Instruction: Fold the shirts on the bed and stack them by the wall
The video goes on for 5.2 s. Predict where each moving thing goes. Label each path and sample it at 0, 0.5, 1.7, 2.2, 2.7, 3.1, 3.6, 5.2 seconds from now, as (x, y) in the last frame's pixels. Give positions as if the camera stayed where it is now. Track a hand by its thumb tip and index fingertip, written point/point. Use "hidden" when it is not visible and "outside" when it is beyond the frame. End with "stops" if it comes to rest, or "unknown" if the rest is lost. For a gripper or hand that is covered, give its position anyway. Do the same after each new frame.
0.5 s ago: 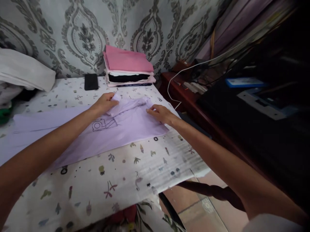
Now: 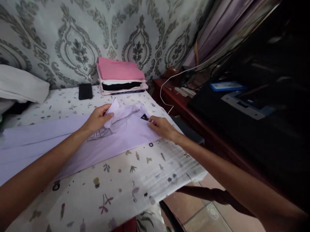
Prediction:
lavender T-shirt: (87, 143) (85, 143) (99, 137) (91, 141) (84, 140) (86, 140) (78, 138) (46, 156)
left hand: (116, 114)/(118, 110) (122, 120)/(125, 119) (38, 133)/(30, 125) (47, 157)/(46, 141) (59, 147)/(56, 126) (144, 113)/(138, 103) (108, 94)/(115, 94) unknown
right hand: (149, 124)/(149, 124) (148, 119)/(144, 116) (116, 116)/(118, 109) (113, 131)/(112, 121) (139, 131)/(136, 122) (156, 129)/(159, 123) (154, 124)/(157, 125) (48, 140)/(56, 127)

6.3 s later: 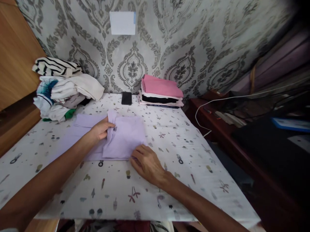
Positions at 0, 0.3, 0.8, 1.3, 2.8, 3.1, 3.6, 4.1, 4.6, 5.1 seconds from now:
lavender T-shirt: (107, 139) (107, 139) (107, 137) (110, 139) (107, 137) (124, 141) (122, 141) (99, 141) (95, 141) (100, 143)
left hand: (117, 127)/(118, 117) (118, 133)/(116, 123) (135, 139)/(133, 127) (116, 120)/(115, 116) (130, 137)/(126, 127) (147, 139)/(141, 127) (138, 131)/(135, 124) (86, 108)/(102, 124) (88, 132)/(92, 127) (106, 139)/(104, 126)
right hand: (131, 156)/(131, 160) (128, 137)/(128, 130) (133, 123)/(132, 118) (131, 126)/(132, 121) (132, 130)/(133, 128) (150, 132)/(150, 127) (142, 124)/(141, 120) (92, 120)/(96, 115) (99, 137)/(93, 138) (105, 125)/(99, 122)

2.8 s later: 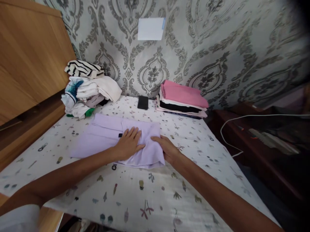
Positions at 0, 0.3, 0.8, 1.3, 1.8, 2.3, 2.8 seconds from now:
lavender T-shirt: (121, 140) (139, 148) (138, 148) (114, 144) (110, 143) (114, 145) (113, 146)
left hand: (145, 145)/(141, 132) (165, 150)/(158, 135) (155, 140)/(152, 131) (107, 110)/(119, 127) (105, 133)/(108, 128) (121, 142)/(119, 129) (125, 149)/(123, 135)
right hand: (149, 138)/(149, 135) (170, 144)/(169, 137) (164, 134)/(161, 129) (110, 122)/(114, 117) (115, 140)/(110, 140) (120, 128)/(114, 124) (104, 127)/(101, 123)

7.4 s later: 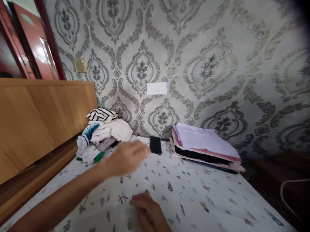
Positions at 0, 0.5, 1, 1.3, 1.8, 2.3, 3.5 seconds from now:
cream sleeveless top with black stripes: (102, 115) (105, 109) (126, 186) (132, 216) outside hidden outside
left hand: (137, 151)/(144, 151) (101, 100)/(102, 97) (127, 136)/(127, 136) (129, 168)/(126, 164) (109, 191)/(112, 181) (107, 194)/(106, 191) (91, 188)/(88, 183)
right hand: (136, 211)/(129, 204) (130, 213)/(126, 206) (141, 193)/(147, 169) (142, 220)/(146, 192) outside/(171, 222) outside/(233, 213) (206, 182)/(212, 188)

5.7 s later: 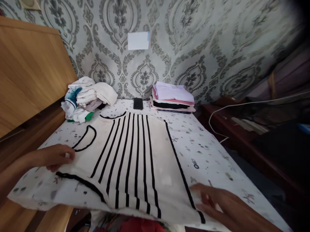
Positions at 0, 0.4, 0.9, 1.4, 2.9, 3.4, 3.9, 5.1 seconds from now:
cream sleeveless top with black stripes: (132, 160) (132, 160) (130, 155) (129, 152) (133, 159) (133, 158) (132, 158) (132, 168)
left hand: (74, 160)/(71, 161) (123, 132)/(123, 125) (129, 121)/(131, 120) (152, 122)/(155, 120) (104, 120)/(104, 115) (123, 115)/(124, 112) (106, 118)/(106, 116) (124, 135)/(121, 130)
right hand: (190, 193)/(183, 183) (132, 131)/(130, 124) (165, 121)/(167, 122) (162, 127)/(156, 125) (166, 120)/(164, 119) (163, 119)/(163, 115) (161, 119)/(162, 119) (172, 147)/(169, 149)

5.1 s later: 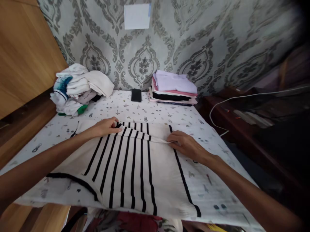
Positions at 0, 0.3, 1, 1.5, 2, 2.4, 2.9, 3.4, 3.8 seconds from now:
cream sleeveless top with black stripes: (128, 164) (126, 163) (128, 160) (128, 145) (130, 149) (130, 149) (135, 148) (134, 149) (132, 148)
left hand: (119, 129)/(117, 125) (112, 141)/(114, 142) (88, 124)/(85, 123) (89, 109)/(86, 108) (162, 131)/(163, 130) (163, 129)/(165, 131) (130, 132)/(134, 130) (115, 130)/(117, 129) (89, 116)/(85, 119)
right hand: (171, 142)/(167, 144) (172, 148)/(168, 149) (162, 130)/(166, 129) (167, 112)/(171, 110) (174, 133)/(171, 133) (170, 140)/(169, 135) (173, 135)/(167, 130) (179, 137)/(169, 135) (159, 126)/(156, 120)

